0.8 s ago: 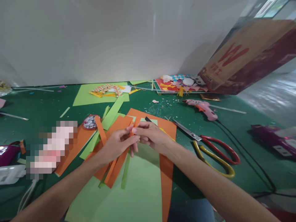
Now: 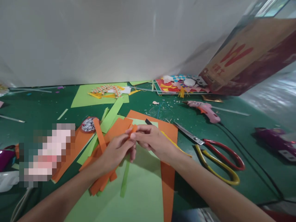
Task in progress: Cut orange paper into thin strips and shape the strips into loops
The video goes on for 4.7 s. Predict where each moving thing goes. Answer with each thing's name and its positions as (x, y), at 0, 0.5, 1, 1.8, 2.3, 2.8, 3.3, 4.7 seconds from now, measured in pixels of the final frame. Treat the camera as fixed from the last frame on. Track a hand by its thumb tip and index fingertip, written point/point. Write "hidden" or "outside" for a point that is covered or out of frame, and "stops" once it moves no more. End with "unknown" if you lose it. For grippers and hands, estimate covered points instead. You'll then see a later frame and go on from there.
long orange paper strip: (113, 163) (111, 166) (111, 165) (110, 164) (110, 163) (113, 168) (114, 170) (113, 168)
left hand: (137, 137)/(133, 151) (134, 139)/(137, 151) (134, 139)/(136, 155) (135, 140)/(133, 154) (134, 140)/(133, 157) (132, 134)/(136, 147) (131, 135)/(133, 148) (131, 136)/(136, 147)

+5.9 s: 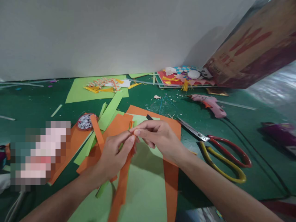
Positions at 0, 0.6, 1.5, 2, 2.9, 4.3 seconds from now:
long orange paper strip: (123, 176) (115, 174) (115, 173) (120, 165) (122, 158) (129, 146)
narrow folded orange paper strip: (127, 162) (137, 162) stops
left hand: (133, 135)/(135, 148) (135, 137)/(137, 149) (136, 137)/(136, 150) (138, 138)/(139, 152) (139, 139)/(139, 158) (138, 139)/(138, 155)
right hand: (133, 131)/(132, 136) (133, 133)/(132, 136) (133, 130)/(137, 137) (140, 124)/(140, 128) (136, 125)/(144, 132) (136, 129)/(143, 135)

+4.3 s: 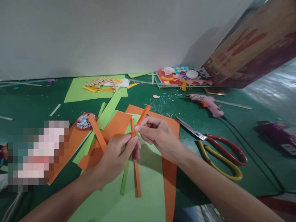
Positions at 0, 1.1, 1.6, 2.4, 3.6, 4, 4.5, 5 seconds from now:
long orange paper strip: (127, 145) (132, 137) (135, 132) (135, 124) (138, 116) (143, 115) (145, 109) (145, 106)

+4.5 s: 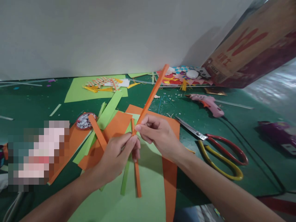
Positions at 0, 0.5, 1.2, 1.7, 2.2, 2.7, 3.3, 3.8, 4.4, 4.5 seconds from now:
long orange paper strip: (146, 109) (146, 106) (151, 101) (155, 98) (157, 94) (162, 90) (165, 92) (152, 96) (153, 100) (153, 101)
right hand: (135, 125)/(143, 131) (133, 127)/(142, 134) (134, 124)/(144, 132) (134, 125)/(144, 132) (133, 126)/(143, 133) (135, 125)/(144, 131) (136, 124)/(145, 131) (131, 131)/(140, 135) (135, 131)/(144, 135) (136, 129)/(145, 133)

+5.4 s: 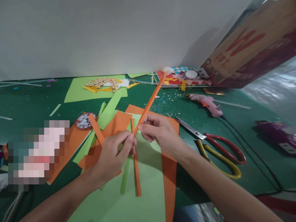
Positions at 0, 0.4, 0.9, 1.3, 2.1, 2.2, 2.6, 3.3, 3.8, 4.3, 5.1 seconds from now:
long orange paper strip: (145, 112) (140, 120) (138, 125) (137, 129) (133, 136) (134, 138) (131, 143) (126, 157) (124, 163) (120, 169) (118, 171)
flat orange paper strip: (102, 141) (102, 141) (102, 141) (102, 141) (102, 141) (102, 141) (102, 141) (98, 145) stops
right hand: (137, 126)/(146, 131) (134, 132)/(141, 135) (134, 132)/(141, 134) (137, 126)/(146, 129) (135, 131)/(142, 133) (137, 127)/(144, 130) (135, 130)/(142, 132) (135, 130)/(142, 132) (137, 126)/(144, 129) (138, 125)/(143, 127) (140, 117)/(143, 128)

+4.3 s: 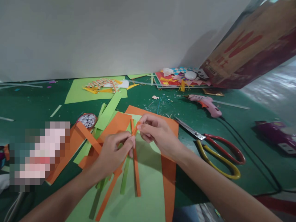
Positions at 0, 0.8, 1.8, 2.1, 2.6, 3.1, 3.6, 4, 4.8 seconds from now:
long orange paper strip: (119, 170) (118, 171) (117, 173) (117, 173) (128, 167) (127, 167) (122, 161) (127, 164) (128, 166)
left hand: (132, 138)/(130, 154) (132, 136)/(130, 153) (133, 140)/(129, 155) (134, 142)/(129, 158) (135, 137)/(135, 151) (133, 135)/(140, 148) (133, 134)/(135, 148) (134, 136)/(138, 147) (138, 139)/(137, 153)
right hand: (137, 125)/(143, 128) (139, 118)/(143, 129) (139, 140)/(139, 141) (144, 134)/(145, 134) (132, 133)/(142, 136) (134, 132)/(143, 137) (133, 134)/(140, 138) stops

